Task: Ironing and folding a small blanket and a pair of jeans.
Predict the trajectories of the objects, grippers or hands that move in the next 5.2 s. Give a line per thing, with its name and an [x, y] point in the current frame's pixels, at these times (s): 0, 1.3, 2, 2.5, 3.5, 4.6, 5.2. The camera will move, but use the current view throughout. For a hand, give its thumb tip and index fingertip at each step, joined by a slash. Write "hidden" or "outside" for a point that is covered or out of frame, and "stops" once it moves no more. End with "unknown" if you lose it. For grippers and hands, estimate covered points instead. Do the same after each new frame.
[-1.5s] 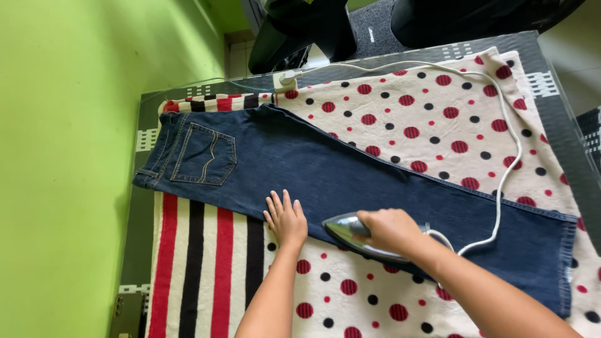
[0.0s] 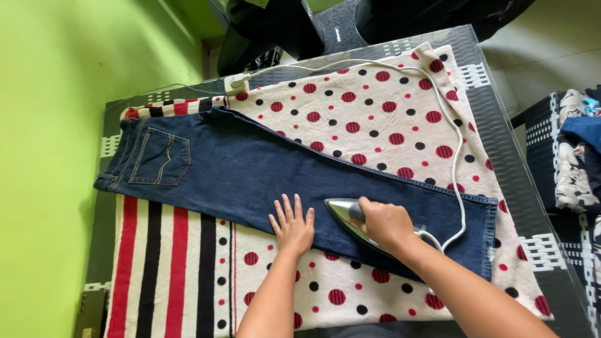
dark blue jeans: [282, 174] [282, 174] [288, 195] [284, 199] [244, 175] [237, 179] [231, 176]
corded clothes iron: [366, 225] [409, 110] stops
left hand: [312, 211]/[294, 195] [316, 238]/[295, 201] [350, 254]/[345, 217] [367, 286]/[366, 238] [251, 193]/[251, 186] [235, 207]/[232, 210] [298, 198]/[293, 177]
right hand: [351, 219]/[365, 210] [398, 139]/[405, 132] [462, 220]/[470, 201] [447, 178]/[446, 173] [342, 183]/[340, 175] [339, 164]/[345, 160] [308, 194]/[313, 168]

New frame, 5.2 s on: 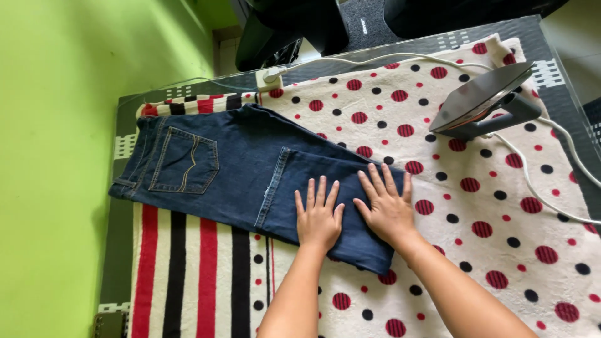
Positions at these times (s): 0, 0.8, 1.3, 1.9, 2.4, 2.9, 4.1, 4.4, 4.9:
corded clothes iron: [485, 105] [478, 105] [368, 209] [318, 210] [331, 189] [352, 194] [395, 161] [424, 113] [430, 112]
left hand: [342, 205]/[337, 181] [402, 222]/[375, 193] [278, 219]/[268, 203] [273, 214]/[270, 219] [273, 213]/[272, 216] [271, 212]/[271, 216] [265, 218]/[254, 220] [262, 217]/[252, 219] [267, 217]/[248, 218]
right hand: [356, 201]/[362, 172] [481, 120]/[508, 102] [357, 204]/[364, 191] [298, 211]/[308, 195] [310, 183]/[323, 168] [335, 186]/[352, 174] [396, 153]/[419, 147] [435, 134]/[449, 122] [406, 179]/[408, 177]

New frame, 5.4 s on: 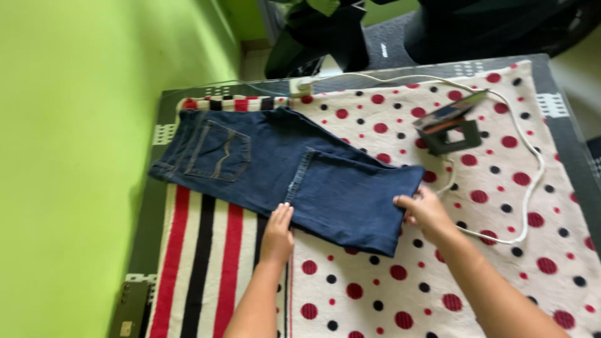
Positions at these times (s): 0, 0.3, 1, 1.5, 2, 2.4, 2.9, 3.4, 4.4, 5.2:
dark blue jeans: [286, 174] [254, 156] [236, 157] [230, 139] [265, 192] [260, 194] [262, 190] [258, 188] [250, 226] [250, 183]
left hand: [285, 228]/[289, 208] [298, 222]/[283, 204] [246, 191]/[256, 193] [179, 174]/[188, 182] [260, 252]/[264, 257] [223, 214]/[210, 217] [202, 183]/[200, 187] [205, 178]/[208, 177] [194, 274]/[200, 267] [188, 175]/[183, 170]
right hand: [396, 200]/[402, 193] [289, 114]/[308, 102] [285, 170]/[278, 173] [259, 158]/[244, 159] [357, 167]/[342, 175] [320, 175]/[321, 171] [257, 143]/[257, 131] [238, 145]/[242, 136] [311, 179]/[299, 171] [235, 131]/[235, 117]

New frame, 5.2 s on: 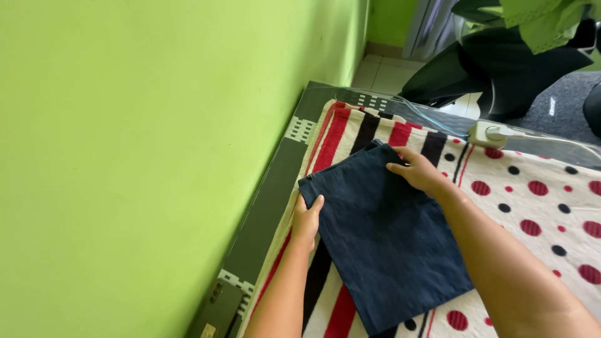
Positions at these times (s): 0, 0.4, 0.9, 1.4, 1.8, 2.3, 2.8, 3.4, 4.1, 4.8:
dark blue jeans: [387, 235] [383, 237] [390, 237] [384, 240] [420, 282] [420, 275] [428, 285] [424, 276] stops
corded clothes iron: outside outside outside outside outside outside outside [391, 293] [393, 311] [448, 273]
left hand: [321, 195]/[314, 184] [323, 200]/[310, 197] [364, 285]/[360, 268] [347, 273]/[337, 280] [355, 296]/[359, 301] [362, 302]/[355, 310] [368, 315]/[359, 315] outside [359, 319]/[350, 310] [421, 302]/[397, 272]
right hand: [388, 166]/[389, 148] [388, 169]/[397, 153] [391, 253]/[391, 224] [444, 242]/[465, 227] [482, 257]/[504, 255] outside outside [406, 313]/[425, 301] [398, 322]/[420, 313] [464, 272]/[489, 271]

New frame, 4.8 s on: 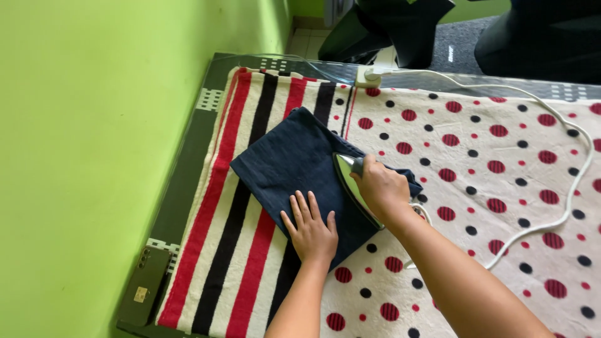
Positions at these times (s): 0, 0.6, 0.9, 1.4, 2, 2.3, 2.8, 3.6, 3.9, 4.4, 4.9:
dark blue jeans: [317, 183] [317, 183] [317, 183] [317, 183] [317, 183] [310, 182] [320, 187] [343, 223] [330, 223] [333, 210] [333, 210]
corded clothes iron: [362, 190] [315, 164] [297, 157] [343, 166] [334, 158] [377, 184] [407, 196] [458, 189] [355, 211] [337, 226] [384, 189]
left hand: [331, 212]/[308, 192] [318, 212]/[310, 197] [319, 213]/[310, 196] [281, 164]/[266, 145] [282, 139]/[265, 133] [287, 131]/[272, 134] [312, 135]/[303, 132] [282, 281]/[296, 265] [287, 259]/[289, 249] [304, 249]/[290, 234] [349, 201]/[324, 180]
right hand: [352, 175]/[372, 170] [288, 169]/[296, 153] [261, 147]/[272, 135] [320, 147]/[338, 140] [315, 142]/[329, 132] [366, 162]/[385, 160] [403, 176]/[424, 173] [462, 176]/[487, 173] [345, 210]/[360, 199] [317, 223]/[334, 208] [373, 182]/[395, 174]

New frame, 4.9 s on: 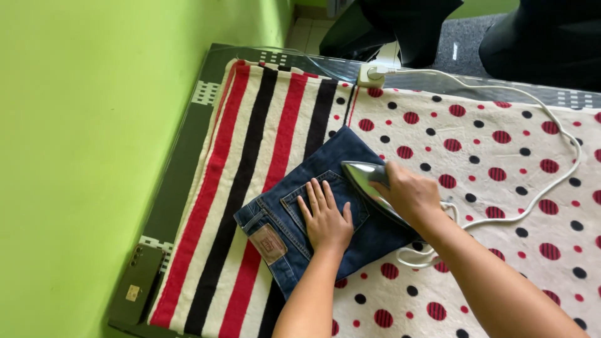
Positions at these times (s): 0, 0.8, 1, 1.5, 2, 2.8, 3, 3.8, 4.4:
dark blue jeans: [327, 211] [327, 211] [327, 211] [327, 211] [327, 211] [345, 227] [351, 225] hidden hidden
corded clothes iron: [383, 192] [398, 209] [423, 226] [431, 227] [462, 262] [484, 145] [486, 143] [486, 137] [486, 137]
left hand: [347, 203]/[322, 181] [345, 204]/[323, 181] [344, 205]/[322, 181] [342, 204]/[320, 179] [341, 203]/[320, 178] [330, 165]/[315, 152] [338, 169]/[335, 159] outside/[579, 325] unknown
right hand: [372, 185]/[394, 178] [384, 194]/[403, 185] [406, 213]/[429, 204] [417, 207]/[441, 200] [447, 239]/[470, 234] [479, 168]/[489, 167] [478, 174]/[493, 172] outside unknown

